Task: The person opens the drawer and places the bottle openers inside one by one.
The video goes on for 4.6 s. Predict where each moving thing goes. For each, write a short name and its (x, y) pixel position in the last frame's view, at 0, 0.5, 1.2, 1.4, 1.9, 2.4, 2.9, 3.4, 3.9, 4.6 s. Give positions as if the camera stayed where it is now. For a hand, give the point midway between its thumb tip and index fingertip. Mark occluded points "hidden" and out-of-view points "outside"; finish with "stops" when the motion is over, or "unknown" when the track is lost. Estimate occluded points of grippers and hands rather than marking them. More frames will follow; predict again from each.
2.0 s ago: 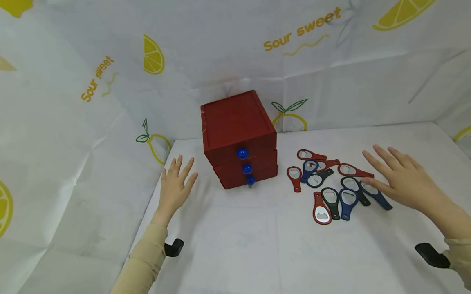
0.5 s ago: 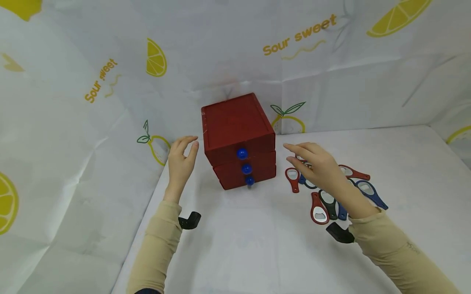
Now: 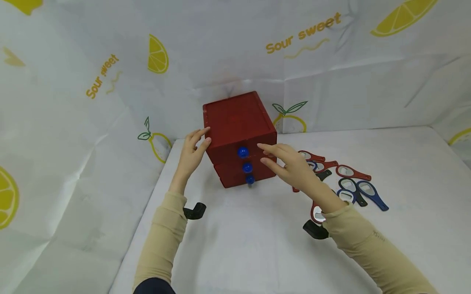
red drawer with blue knob: (242, 149) (242, 149) (242, 149) (242, 148) (242, 147) (243, 148) (244, 151) (246, 156) (247, 160) (249, 164)
right hand: (268, 156) (253, 154) (250, 153) (251, 151) (249, 152) (248, 151) (251, 158) (254, 166) (258, 173) (263, 183)

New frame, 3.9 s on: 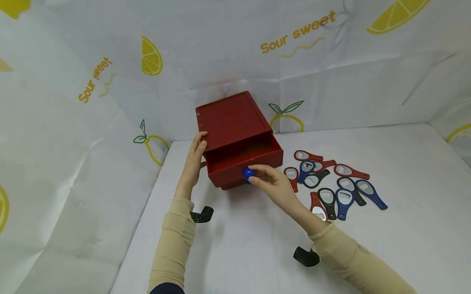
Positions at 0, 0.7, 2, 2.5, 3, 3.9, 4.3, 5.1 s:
red drawer with blue knob: (244, 162) (246, 166) (248, 171) stops
blue bottle opener: (344, 203) (344, 203) (344, 203) (344, 203) (344, 203) (344, 201) (346, 199) (349, 190)
right hand: (255, 175) (260, 185) (269, 197) (297, 194) (331, 191) (351, 198) (357, 201) (362, 196)

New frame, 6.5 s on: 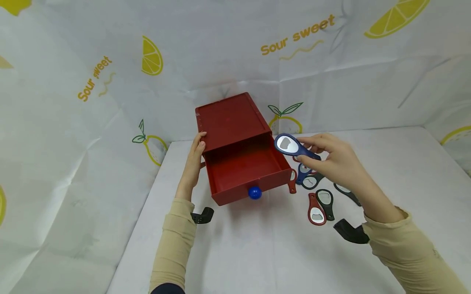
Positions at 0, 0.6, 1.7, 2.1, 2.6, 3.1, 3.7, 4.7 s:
blue bottle opener: (294, 148) (255, 150) (245, 164) (244, 166) stops
right hand: (304, 150) (264, 151) (250, 162) (249, 163) (250, 163) (255, 155) (282, 145) (325, 177)

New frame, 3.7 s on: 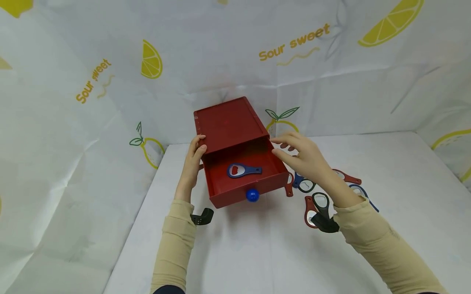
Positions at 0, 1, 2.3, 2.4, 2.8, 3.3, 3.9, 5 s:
dark green bottle opener: (322, 204) (322, 204) (328, 202) (328, 202) (326, 198) (327, 198) (325, 198) (325, 182)
right hand: (279, 148) (321, 180) (329, 200) (329, 200) (330, 201) (334, 201) (332, 201) (331, 184)

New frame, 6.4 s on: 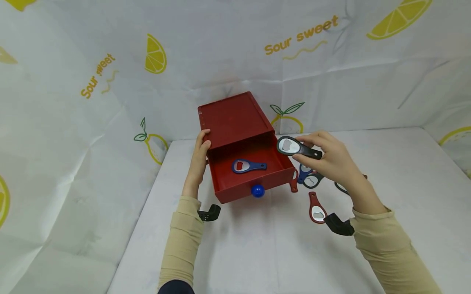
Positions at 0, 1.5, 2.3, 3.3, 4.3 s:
dark green bottle opener: (297, 149) (259, 165) (255, 175) stops
right hand: (303, 150) (262, 166) (260, 165) (262, 152) (306, 155)

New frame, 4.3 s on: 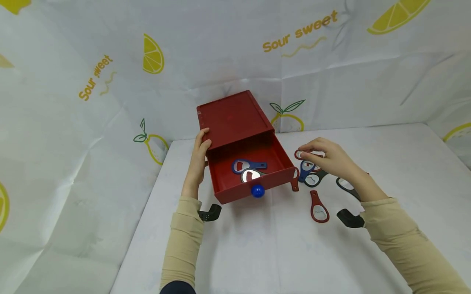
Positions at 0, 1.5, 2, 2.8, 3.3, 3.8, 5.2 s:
dark green bottle opener: (316, 178) (316, 181) (317, 180) (319, 183) (324, 175) (323, 161) (258, 147)
right hand: (307, 154) (326, 181) (329, 184) (331, 187) (336, 179) (337, 165) (270, 149)

